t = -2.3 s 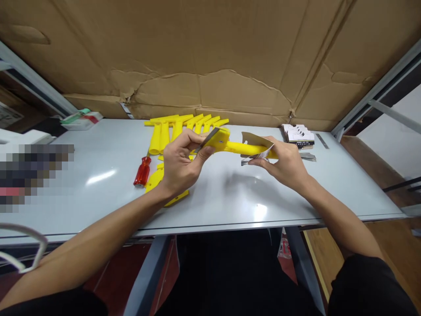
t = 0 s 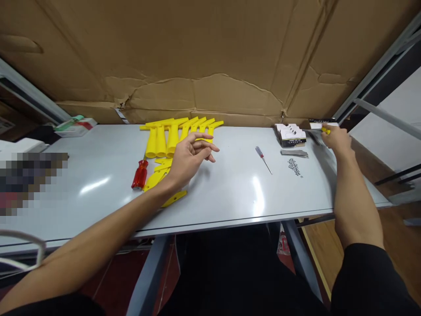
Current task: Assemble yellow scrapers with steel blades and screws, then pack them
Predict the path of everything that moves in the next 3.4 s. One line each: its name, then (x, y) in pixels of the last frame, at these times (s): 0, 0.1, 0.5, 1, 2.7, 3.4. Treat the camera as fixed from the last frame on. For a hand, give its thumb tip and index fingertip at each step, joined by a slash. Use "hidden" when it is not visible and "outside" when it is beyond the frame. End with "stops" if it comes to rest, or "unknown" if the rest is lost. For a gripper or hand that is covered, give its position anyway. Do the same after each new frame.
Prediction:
assembled yellow scraper: (325, 131) (320, 133) (312, 136) hidden (311, 147) (307, 145)
black and white cardboard sleeve: (320, 125) (317, 128) (310, 132) hidden (299, 131) (298, 131)
left hand: (214, 150)/(212, 139) (213, 150)/(212, 140) (216, 153)/(216, 146) stops
right hand: (320, 132)/(322, 130) (317, 134)/(320, 131) (307, 138)/(311, 134) (301, 138)/(302, 133) (303, 140)/(305, 133) (306, 152)/(304, 148)

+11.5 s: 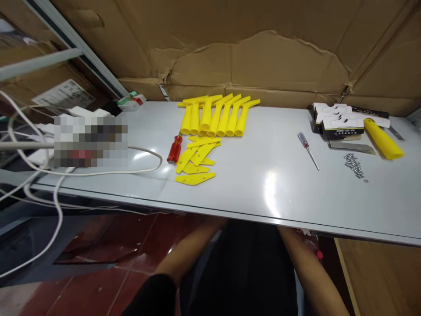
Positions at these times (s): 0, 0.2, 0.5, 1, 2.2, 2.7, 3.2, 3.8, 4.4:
yellow scraper handle: (207, 113) (207, 113) (207, 113) hidden (268, 151) (264, 152) (267, 151) (267, 150) (255, 136)
steel blade: hidden hidden hidden hidden hidden hidden hidden (357, 110) (305, 124)

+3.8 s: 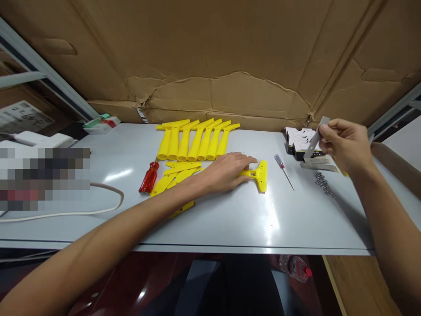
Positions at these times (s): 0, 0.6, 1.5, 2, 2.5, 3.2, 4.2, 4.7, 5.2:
yellow scraper handle: (247, 174) (233, 163) (234, 173) (231, 175) (205, 156) (159, 124) (223, 181) stops
steel blade: (316, 139) (276, 153) (266, 164) (263, 163) (236, 140) (193, 103) (254, 186) stops
yellow cover plate: hidden hidden hidden hidden hidden hidden (273, 133) (277, 134) (264, 162)
left hand: (250, 176)/(256, 164) (243, 164)/(245, 159) (248, 175)/(253, 168) (258, 171)/(248, 177) unknown
right hand: (317, 130)/(322, 136) (276, 163)/(284, 132) (265, 171)/(268, 165) (262, 178)/(263, 182) (265, 169)/(260, 171) (187, 169)/(191, 174) (278, 138)/(281, 129) (273, 151)/(270, 137) (259, 178)/(256, 167)

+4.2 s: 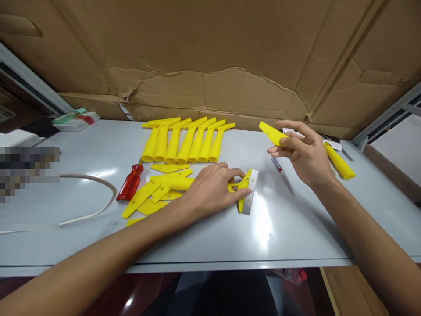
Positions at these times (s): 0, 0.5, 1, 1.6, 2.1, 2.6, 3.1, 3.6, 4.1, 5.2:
yellow cover plate: (273, 134) (277, 136) (262, 165) (257, 162) (256, 164) (256, 162) (256, 162) (257, 166) (258, 170) (246, 186)
left hand: (250, 191)/(243, 182) (244, 188)/(239, 180) (244, 203)/(249, 180) (240, 206)/(244, 195) (240, 197)/(248, 182) (235, 188)/(244, 180) (231, 189)/(242, 195) (232, 188)/(242, 194) stops
right hand: (278, 140)/(281, 130) (272, 154)/(269, 138) (257, 183)/(253, 170) (261, 173)/(254, 164) (252, 206)/(243, 161) (247, 208)/(240, 178) (252, 202)/(245, 174) (261, 182)/(258, 165) (261, 187)/(253, 160) (246, 204)/(242, 179)

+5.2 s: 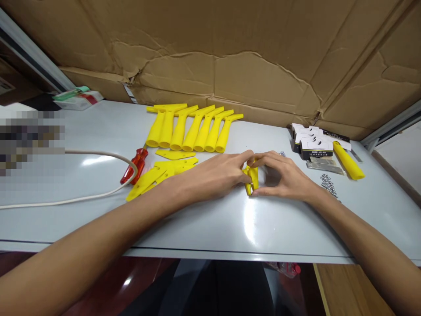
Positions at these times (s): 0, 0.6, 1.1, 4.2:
yellow scraper handle: (226, 174) (226, 174) (227, 174) (233, 164)
yellow cover plate: (254, 178) (250, 179) (251, 177) (253, 162)
left hand: (241, 177)/(249, 187) (243, 178)/(249, 172) (244, 177)/(244, 183) (249, 167)/(252, 147)
right hand: (253, 196)/(249, 171) (252, 200)/(247, 180) (250, 196)/(252, 173) (318, 166)/(313, 168)

